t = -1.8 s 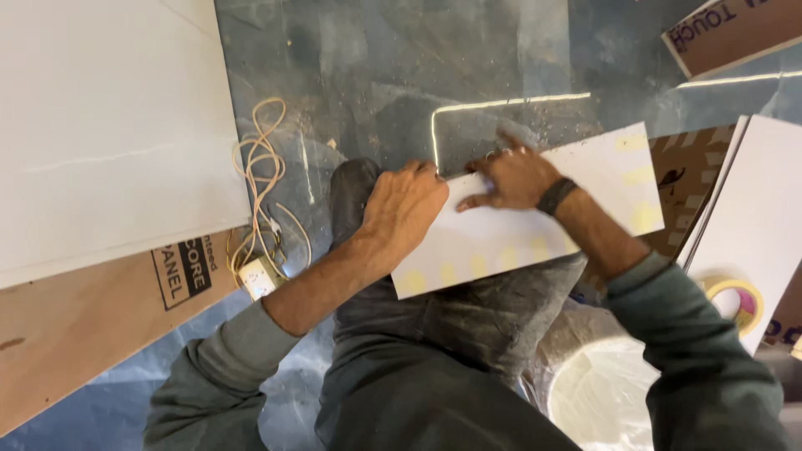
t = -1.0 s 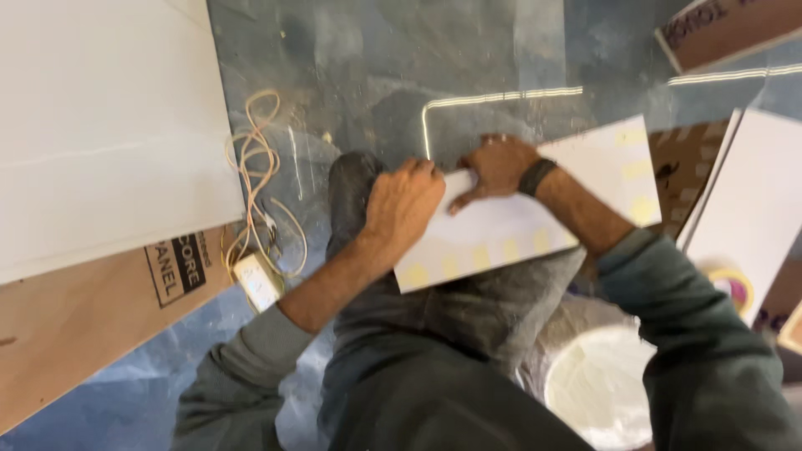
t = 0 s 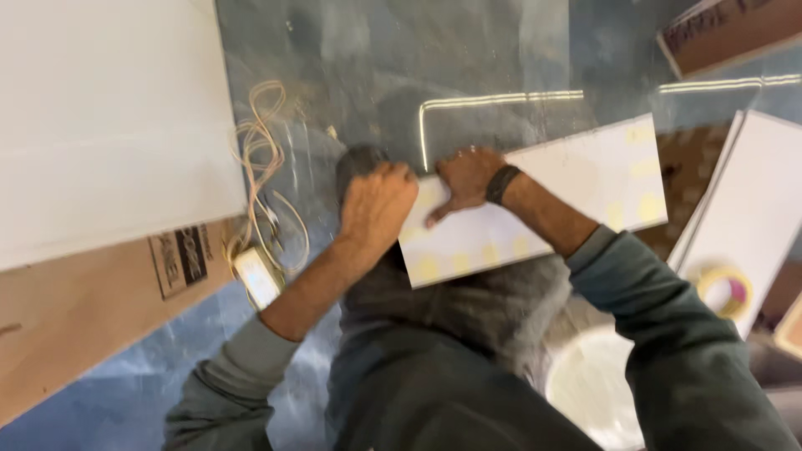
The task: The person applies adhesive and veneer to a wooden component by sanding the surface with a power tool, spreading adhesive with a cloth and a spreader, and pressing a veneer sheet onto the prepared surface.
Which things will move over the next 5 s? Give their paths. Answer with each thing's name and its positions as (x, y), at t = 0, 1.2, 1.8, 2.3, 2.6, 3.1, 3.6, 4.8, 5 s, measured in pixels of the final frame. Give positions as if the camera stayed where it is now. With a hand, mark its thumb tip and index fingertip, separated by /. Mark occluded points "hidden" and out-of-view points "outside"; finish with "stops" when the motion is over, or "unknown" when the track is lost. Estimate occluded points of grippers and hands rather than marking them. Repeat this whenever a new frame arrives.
flat metal hand file: (427, 175) (407, 184) (318, 158) (755, 317) outside outside outside hidden hidden
left hand: (394, 195)/(401, 188) (384, 196)/(387, 191) (283, 207)/(279, 196) (484, 273)/(468, 224) (465, 226)/(434, 172) (564, 215)/(551, 158) (516, 214)/(509, 160) (619, 168)/(637, 122) (567, 161)/(570, 111)
right hand: (432, 231)/(453, 180) (413, 232)/(421, 197) (388, 195)/(377, 171) (651, 348)/(654, 324) outside outside outside (686, 155)/(680, 132) (680, 139)/(671, 123)

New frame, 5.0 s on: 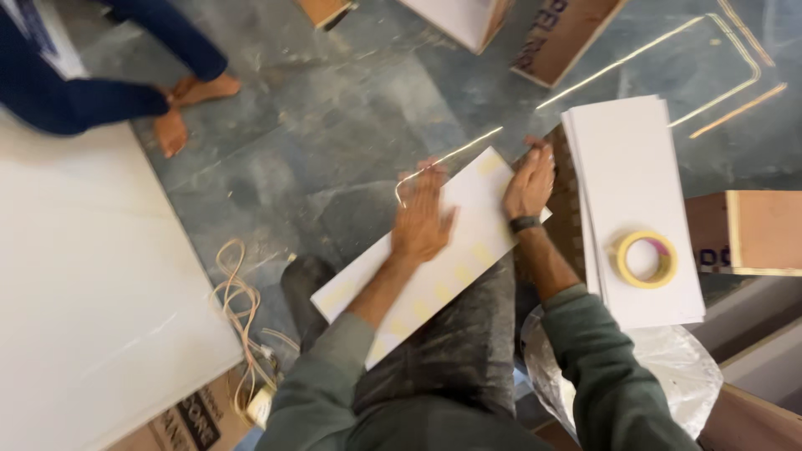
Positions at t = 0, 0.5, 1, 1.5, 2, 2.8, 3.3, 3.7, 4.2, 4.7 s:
U-shaped plywood frame with white veneer: (432, 257) (414, 272) (410, 271) (383, 244) (354, 249) (389, 270) stops
roll of yellow masking tape: (644, 259) (644, 259) (644, 259) (644, 259) (644, 259) (624, 267) (513, 280) (504, 263) (494, 277) (483, 296)
left hand: (456, 206)/(437, 166) (307, 250)/(274, 233) (284, 261)/(283, 251) (339, 314)/(336, 307) (351, 303)/(319, 271) (444, 267)/(445, 236) (486, 258)/(489, 234) (512, 233)/(500, 233) (514, 237)/(516, 208) (503, 267)/(502, 227)
right hand: (535, 151)/(528, 138) (474, 157)/(484, 136) (428, 276)/(474, 253) (416, 219)/(445, 203) (369, 207)/(365, 182) (603, 287)/(616, 275) (520, 294)/(514, 283) (507, 267)/(516, 249) (498, 246)/(489, 254) (495, 298)/(518, 266)

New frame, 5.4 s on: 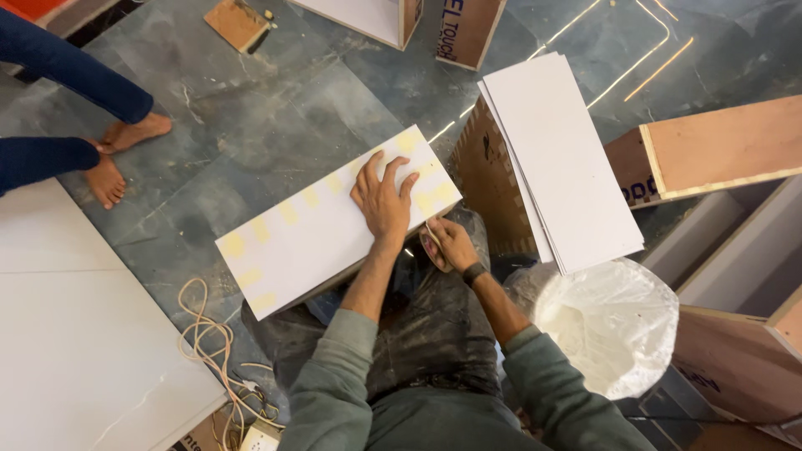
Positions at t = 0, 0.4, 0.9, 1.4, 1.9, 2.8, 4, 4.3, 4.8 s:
roll of yellow masking tape: (435, 246) (446, 247) (413, 262) (416, 263) (403, 275) (423, 250) (397, 271) (372, 290) (361, 287)
left hand: (421, 177)/(404, 159) (439, 211)/(434, 168) (418, 218)/(401, 214) (426, 235)/(409, 191) (420, 259)/(403, 244) (413, 219)/(403, 177) (383, 228)/(379, 188) (393, 272)/(375, 251) (350, 226)/(328, 208)
right hand: (434, 222)/(426, 237) (443, 245)/(435, 239) (423, 248)/(423, 229) (419, 233)/(411, 246) (422, 271)/(432, 226) (420, 247)/(416, 240) (403, 261)/(401, 253) (402, 280)/(404, 240) (365, 253)/(366, 266)

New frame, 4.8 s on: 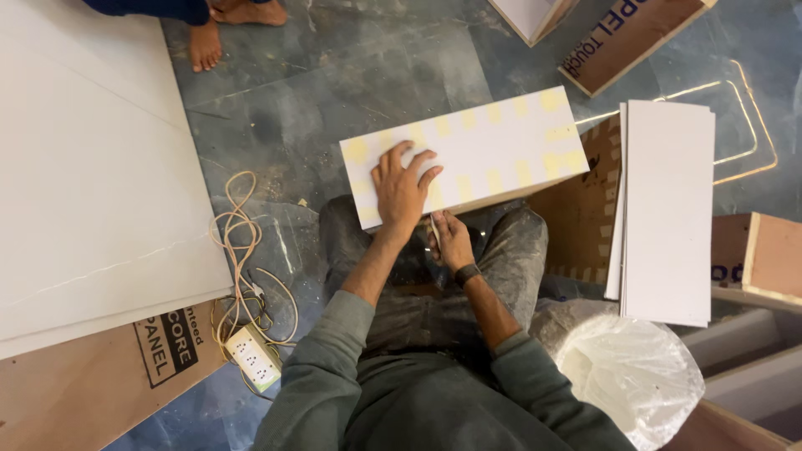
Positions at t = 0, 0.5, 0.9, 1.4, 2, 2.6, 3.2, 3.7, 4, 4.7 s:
U-shaped plywood frame with white veneer: (464, 159) (464, 159) (464, 159) (464, 159) (464, 159) (464, 159) (470, 158) (519, 129) (398, 158) (437, 207)
roll of yellow masking tape: (436, 237) (433, 250) (414, 256) (413, 258) (387, 260) (384, 259) (680, 231) (681, 220) stops
left hand: (443, 177)/(430, 152) (437, 208)/(451, 160) (421, 207)/(405, 203) (417, 222)/(417, 176) (394, 241)/(380, 235) (395, 234)/(385, 192) (392, 228)/(369, 177) (435, 146)/(429, 124) (532, 179)/(510, 152) (243, 96)/(259, 118)
right hand: (434, 212)/(427, 225) (443, 240)/(444, 218) (420, 240)/(421, 230) (413, 236)/(401, 240) (396, 264)/(405, 228) (391, 233)/(382, 244) (652, 230)/(672, 212) (475, 198)/(485, 140) (498, 177)/(506, 125) (605, 253)/(590, 222)

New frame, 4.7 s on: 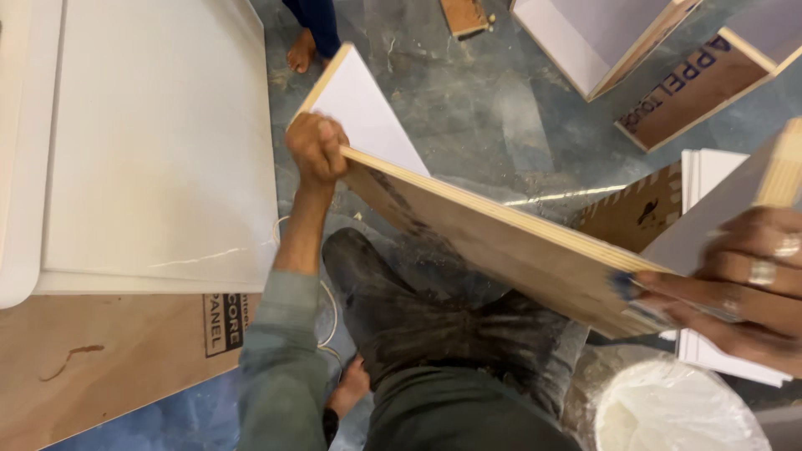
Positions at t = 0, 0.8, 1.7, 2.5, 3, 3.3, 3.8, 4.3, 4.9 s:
U-shaped plywood frame with white veneer: (501, 232) (431, 198) (406, 166) (506, 180) (534, 194) (525, 190) (520, 192) (511, 198) (536, 169)
left hand: (336, 112)/(342, 132) (421, 153)/(395, 163) (540, 202)/(520, 203) (408, 178)/(399, 159) (445, 235)/(429, 202) (460, 309)/(455, 271) (418, 266)/(399, 237) (396, 276)/(399, 265) (446, 229)/(416, 210)
right hand: (659, 303)/(648, 269) (515, 231)/(524, 222) (542, 181)/(530, 166) (603, 165)/(628, 148) (554, 260)/(555, 220) (586, 224)/(594, 179) (511, 211)/(543, 174) (442, 229)/(450, 187) (577, 308)/(580, 304)

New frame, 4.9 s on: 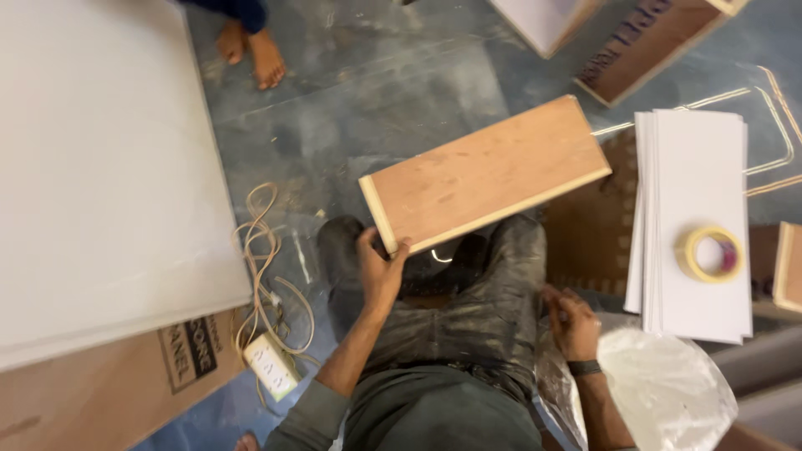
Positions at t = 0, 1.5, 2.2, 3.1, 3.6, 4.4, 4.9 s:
U-shaped plywood frame with white veneer: (484, 175) (486, 214) (493, 210) (493, 210) (493, 210) (503, 194) (505, 193)
yellow angle grinder with sanding disc: hidden outside outside (587, 352) (569, 292) (438, 244) (448, 276)
left hand: (407, 241)/(375, 224) (387, 244)/(372, 223) (501, 330)/(501, 300) (553, 443)/outside (566, 443)/(568, 415) (391, 251)/(384, 221) (390, 248)/(389, 223)
right hand: (548, 297)/(550, 293) outside outside (616, 329)/(574, 304) (545, 301)/(589, 247) (420, 251)/(428, 194) (428, 289)/(434, 232)

